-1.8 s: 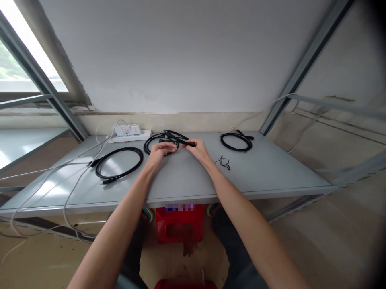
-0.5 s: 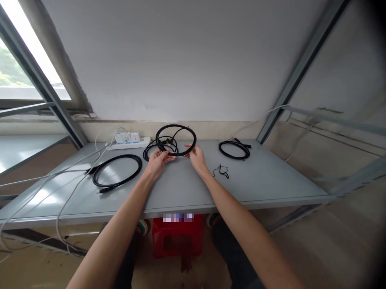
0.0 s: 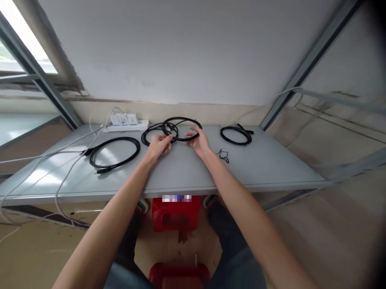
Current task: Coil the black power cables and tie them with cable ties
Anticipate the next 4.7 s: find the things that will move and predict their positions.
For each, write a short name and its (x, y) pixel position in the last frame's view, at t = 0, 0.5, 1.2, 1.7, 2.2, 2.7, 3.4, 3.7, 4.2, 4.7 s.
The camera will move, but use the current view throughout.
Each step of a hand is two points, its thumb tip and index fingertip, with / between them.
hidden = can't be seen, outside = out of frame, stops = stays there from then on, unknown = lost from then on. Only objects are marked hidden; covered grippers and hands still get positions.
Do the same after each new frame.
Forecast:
coiled black power cable: (182, 129) (187, 130) (178, 134) (174, 134) (175, 135) (175, 136) (174, 145) (169, 147) (165, 147) (166, 150)
left hand: (175, 135)/(171, 142) (170, 135)/(169, 142) (160, 123)/(168, 127) (168, 135)/(164, 125) (163, 140)/(160, 129) (161, 142)/(156, 122) (171, 155)/(176, 143) (183, 169)/(179, 163) (177, 163)/(176, 165) (175, 163)/(176, 163)
right hand: (197, 125)/(190, 129) (205, 124)/(201, 124) (198, 123)/(193, 126) (194, 123)/(188, 129) (193, 124)/(188, 131) (192, 128)/(188, 133) (192, 142)/(191, 140) (183, 148)/(188, 144) (179, 159)/(181, 167) (178, 162)/(180, 168)

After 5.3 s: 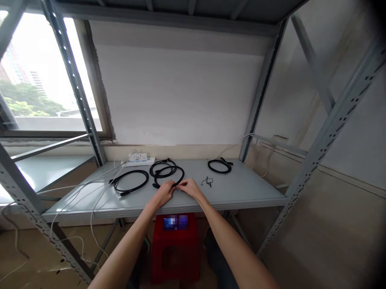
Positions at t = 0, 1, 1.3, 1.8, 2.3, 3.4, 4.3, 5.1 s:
coiled black power cable: (169, 177) (171, 167) (175, 167) (174, 166) (175, 166) (175, 165) (175, 165) (173, 162)
black twist tie: (177, 186) (174, 172) (175, 172) (175, 172) (176, 173) (176, 171) (177, 170) (176, 168)
left hand: (175, 187)/(176, 188) (171, 174)/(173, 169) (174, 174)/(173, 177) (173, 175)/(171, 178) (173, 175)/(173, 178) (175, 172)/(174, 177) (174, 171)/(173, 176) (174, 170)/(173, 175)
right hand: (176, 187)/(177, 189) (174, 172)/(176, 173) (176, 173)/(175, 173) (176, 174)/(176, 170) (176, 174)/(176, 171) (177, 172)/(177, 172) (177, 171)/(178, 173) (175, 168)/(175, 171)

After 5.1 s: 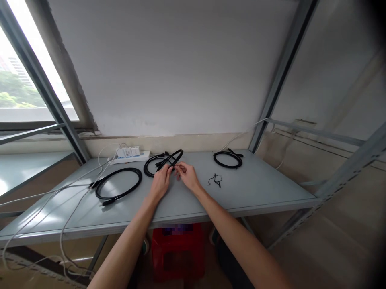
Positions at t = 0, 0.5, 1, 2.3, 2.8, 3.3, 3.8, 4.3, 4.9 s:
right hand: (173, 167)/(174, 170) (178, 167)/(181, 170) (176, 168)/(180, 170) (177, 170)/(175, 167) (173, 174)/(173, 172) (174, 175)/(175, 172) (173, 176)/(174, 176) (170, 177)/(175, 175) (170, 173)/(175, 173)

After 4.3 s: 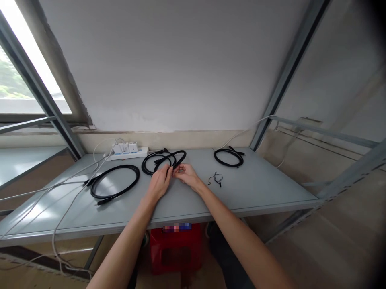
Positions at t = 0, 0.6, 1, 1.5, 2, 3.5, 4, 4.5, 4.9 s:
coiled black power cable: (171, 160) (166, 160) (164, 160) (165, 160) (165, 161) (167, 161) (171, 162) (179, 151) (190, 156)
black twist tie: (174, 169) (173, 168) (171, 167) (171, 166) (174, 168) (206, 168) hidden hidden hidden
left hand: (173, 169)/(169, 176) (172, 168)/(169, 174) (170, 167)/(168, 173) (169, 167)/(168, 173) (173, 171)/(172, 172) (174, 169)/(171, 172) (176, 171)/(174, 175) (173, 173)/(182, 165) (168, 173)/(172, 168)
right hand: (170, 175)/(175, 173) (170, 172)/(175, 172) (173, 170)/(171, 172) (171, 168)/(170, 171) (175, 169)/(174, 171) (211, 166)/(208, 168) (192, 156)/(186, 165) (193, 145)/(191, 145) (198, 154)/(207, 146)

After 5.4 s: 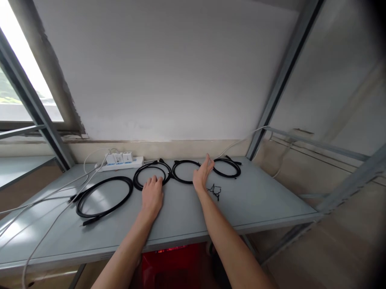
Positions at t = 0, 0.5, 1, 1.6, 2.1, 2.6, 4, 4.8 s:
coiled black power cable: (226, 167) (227, 168) (229, 165) (182, 168) (177, 150) (204, 127) (155, 170) (155, 166)
left hand: (157, 191)/(162, 185) (159, 184)/(162, 182) (160, 184)/(164, 179) (162, 183)/(166, 185) (168, 191)/(171, 195) (201, 211)/(204, 191) (139, 168)/(144, 162) (145, 176)/(144, 162)
right hand: (198, 168)/(209, 154) (217, 160)/(213, 153) (233, 173)/(233, 176) (190, 150)/(183, 155) (188, 138)/(182, 140) (225, 110)/(218, 119) (171, 177)/(162, 181) unknown

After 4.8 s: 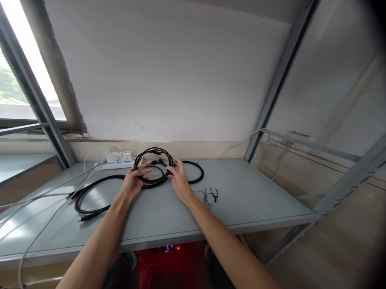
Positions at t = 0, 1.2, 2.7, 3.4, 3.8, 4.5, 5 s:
coiled black power cable: (154, 165) (153, 169) (152, 173) stops
left hand: (143, 174)/(143, 160) (144, 174)/(142, 165) (142, 175)/(139, 168) (142, 175)/(136, 170) stops

